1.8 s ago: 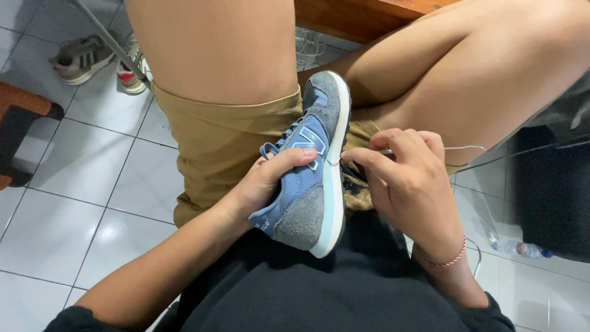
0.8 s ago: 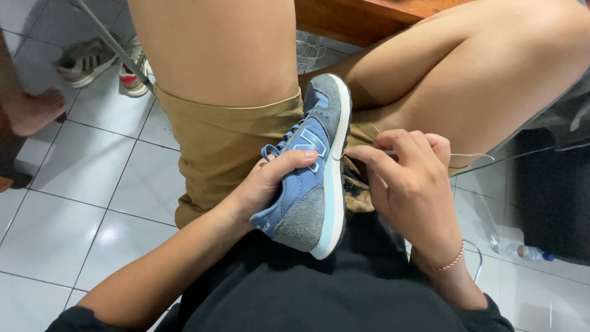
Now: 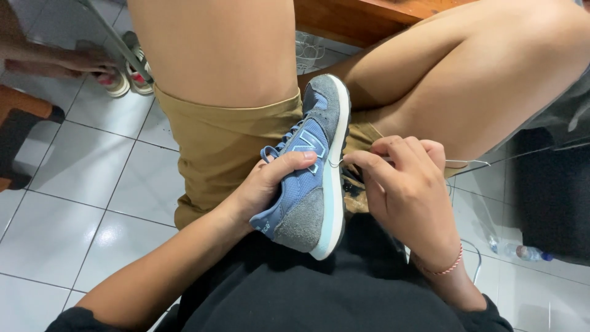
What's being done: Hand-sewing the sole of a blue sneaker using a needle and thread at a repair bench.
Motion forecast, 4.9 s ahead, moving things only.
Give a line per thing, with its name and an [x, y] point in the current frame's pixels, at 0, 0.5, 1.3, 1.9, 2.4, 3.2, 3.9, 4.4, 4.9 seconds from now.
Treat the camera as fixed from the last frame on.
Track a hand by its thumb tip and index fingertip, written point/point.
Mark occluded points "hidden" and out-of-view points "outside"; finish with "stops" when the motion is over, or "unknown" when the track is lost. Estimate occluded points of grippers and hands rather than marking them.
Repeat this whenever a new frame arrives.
blue and grey sneaker: [309, 171] [308, 169] [309, 157] [308, 165] [327, 156] [299, 119] [296, 134] [352, 139] [367, 150]
hooked sewing needle with thread: [378, 157] [356, 173] [349, 214] [358, 220] [375, 224] [365, 206] [349, 187] [406, 224] [434, 226]
left hand: [311, 157]/[320, 161] [309, 157]/[320, 161] [289, 182]/[322, 105] [273, 211]/[308, 98] [304, 220]/[309, 77] [281, 148]/[293, 59] [282, 154]/[305, 106] [323, 183]/[353, 103] [350, 159]/[368, 169]
right hand: [368, 155]/[350, 160] [365, 174]/[354, 163] [327, 226]/[323, 193] [328, 238]/[330, 191] [347, 233]/[357, 187] [329, 219]/[332, 173] [315, 204]/[317, 169] [357, 246]/[378, 188] [393, 242]/[405, 190]

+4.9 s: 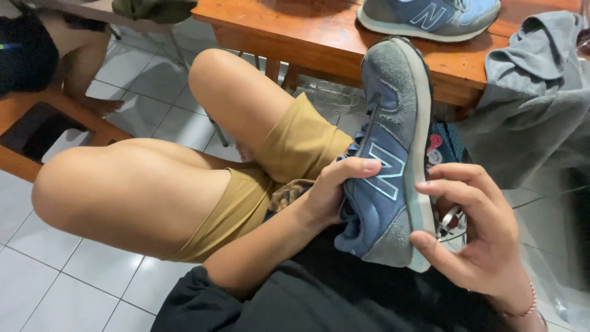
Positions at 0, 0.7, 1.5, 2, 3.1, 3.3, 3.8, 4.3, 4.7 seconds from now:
blue and grey sneaker: [391, 159] [391, 162] [402, 167] [389, 165] [377, 155] [378, 156] [380, 178] [385, 182] [384, 176]
hooked sewing needle with thread: [448, 219] [444, 219] [450, 226] [441, 220] [423, 200] [419, 185] [434, 191] [436, 171] [431, 188]
left hand: [377, 166]/[393, 175] [384, 166]/[393, 166] [389, 193]/[398, 126] [375, 194]/[393, 131] [369, 171]/[376, 119] [373, 169]/[378, 123] [369, 171]/[384, 181] [371, 183]/[388, 166] [367, 185]/[386, 175]
right hand: [414, 232]/[422, 190] [414, 225]/[415, 198] [419, 232]/[426, 207] [410, 220]/[417, 203] [395, 198]/[399, 176] [403, 194]/[407, 171] [448, 186]/[420, 170] [446, 176]/[442, 169] [455, 181]/[439, 178]

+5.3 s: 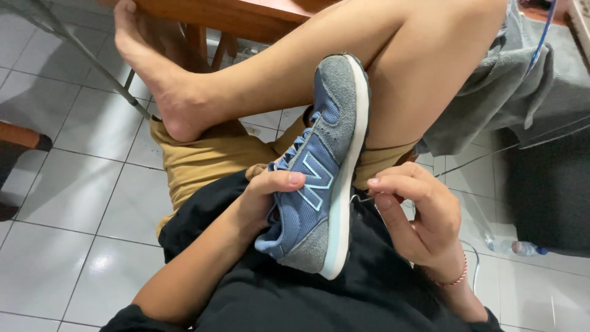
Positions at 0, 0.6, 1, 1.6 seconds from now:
hooked sewing needle with thread: [367, 198] [350, 209] [349, 210] [346, 213]
right hand: [382, 195]/[375, 186] [360, 200]/[352, 195] [358, 202]/[349, 198] [356, 208]/[347, 202]

